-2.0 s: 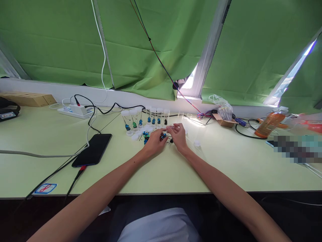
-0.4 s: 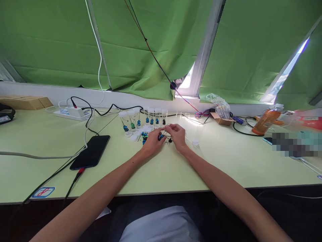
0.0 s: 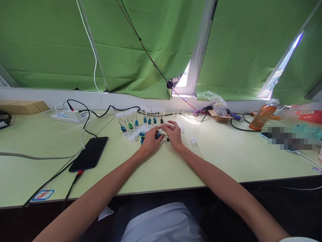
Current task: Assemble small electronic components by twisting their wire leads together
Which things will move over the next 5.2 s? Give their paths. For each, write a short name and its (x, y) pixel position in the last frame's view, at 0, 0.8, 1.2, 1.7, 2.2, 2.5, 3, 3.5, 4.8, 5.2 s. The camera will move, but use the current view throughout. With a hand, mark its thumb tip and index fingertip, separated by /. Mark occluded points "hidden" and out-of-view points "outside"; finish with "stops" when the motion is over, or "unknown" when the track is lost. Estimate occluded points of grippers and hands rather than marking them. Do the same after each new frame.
blue component with wire leads: (158, 134) (163, 130) (163, 128) (162, 130) (160, 131) (159, 132) (161, 133) stops
clear plastic tube: (163, 131) (163, 126) (163, 125) (161, 128) (160, 129) (159, 129) (158, 131) (156, 131) stops
left hand: (164, 135)/(163, 128) (155, 126)/(155, 123) (136, 136)/(136, 134) (135, 137)/(135, 133) (134, 137)/(136, 134) (135, 133)/(135, 126) (146, 120)/(150, 123) (143, 117)/(148, 123) (145, 123)/(148, 124) (148, 123)/(150, 126)
right hand: (162, 125)/(167, 122) (162, 124)/(166, 120) (159, 127)/(162, 122) (155, 130)/(159, 124) (155, 131)/(157, 125) (153, 134)/(156, 126) (154, 132)/(155, 121) (152, 134)/(154, 128) (153, 139)/(153, 129) (154, 139)/(154, 132)

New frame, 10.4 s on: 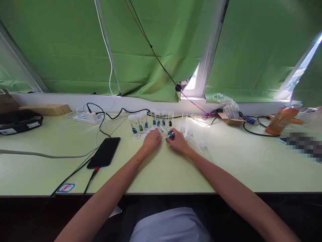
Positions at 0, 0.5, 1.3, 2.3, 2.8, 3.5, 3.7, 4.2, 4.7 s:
clear plastic tube: (167, 132) (167, 132) (167, 131) (165, 135) (165, 135) (165, 136) (165, 137) stops
left hand: (159, 135)/(159, 136) (156, 125)/(156, 127) (156, 122)/(157, 127) (156, 121)/(158, 124) (157, 121)/(157, 127) (161, 126)/(160, 131) (159, 128)/(159, 133) (159, 132)/(159, 134) (160, 133)/(158, 134)
right hand: (168, 139)/(169, 135) (169, 139)/(169, 135) (169, 140)/(168, 135) (163, 143)/(164, 139) (163, 143)/(165, 138) (167, 143)/(165, 139) (167, 143)/(165, 139) (167, 144)/(165, 141) (167, 145)/(165, 142)

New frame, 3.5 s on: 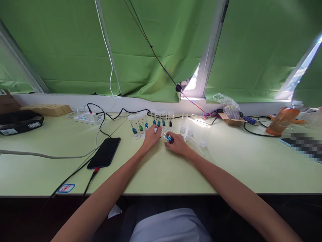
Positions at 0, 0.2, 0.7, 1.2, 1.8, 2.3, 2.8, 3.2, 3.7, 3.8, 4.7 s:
left hand: (161, 127)/(160, 131) (160, 128)/(159, 133) (159, 132)/(159, 134) (160, 133)/(158, 135) (159, 132)/(158, 136) (161, 132)/(161, 136) (162, 132)/(161, 136) (162, 134)/(161, 136) (161, 133)/(160, 135) (161, 133)/(160, 135) (157, 123)/(161, 131)

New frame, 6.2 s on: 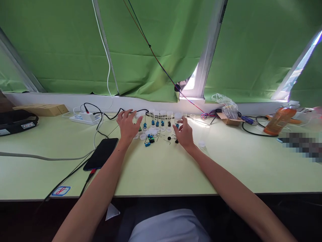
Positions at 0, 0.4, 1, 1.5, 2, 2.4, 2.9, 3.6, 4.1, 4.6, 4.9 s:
clear tube with green component: (139, 127) (139, 125) (137, 120) (139, 119) (160, 130) (165, 136) (164, 135) (170, 134) (170, 131) stops
white tube cap: (138, 115) (138, 115) (131, 111) (128, 109) (151, 122) (155, 131) hidden hidden hidden (149, 126) (148, 125)
left hand: (141, 117)/(138, 113) (140, 117)/(139, 115) (136, 113)/(133, 109) (133, 108)/(130, 106) (156, 120)/(155, 121) (161, 128)/(158, 134) unknown
right hand: (174, 126)/(178, 118) (176, 126)/(178, 119) (176, 127)/(180, 115) (177, 126)/(182, 113) (161, 136)/(161, 132) (167, 142)/(165, 140) (171, 138)/(168, 136) (170, 125)/(169, 129) (169, 127)/(167, 128) (167, 132)/(167, 127) (168, 133)/(167, 127)

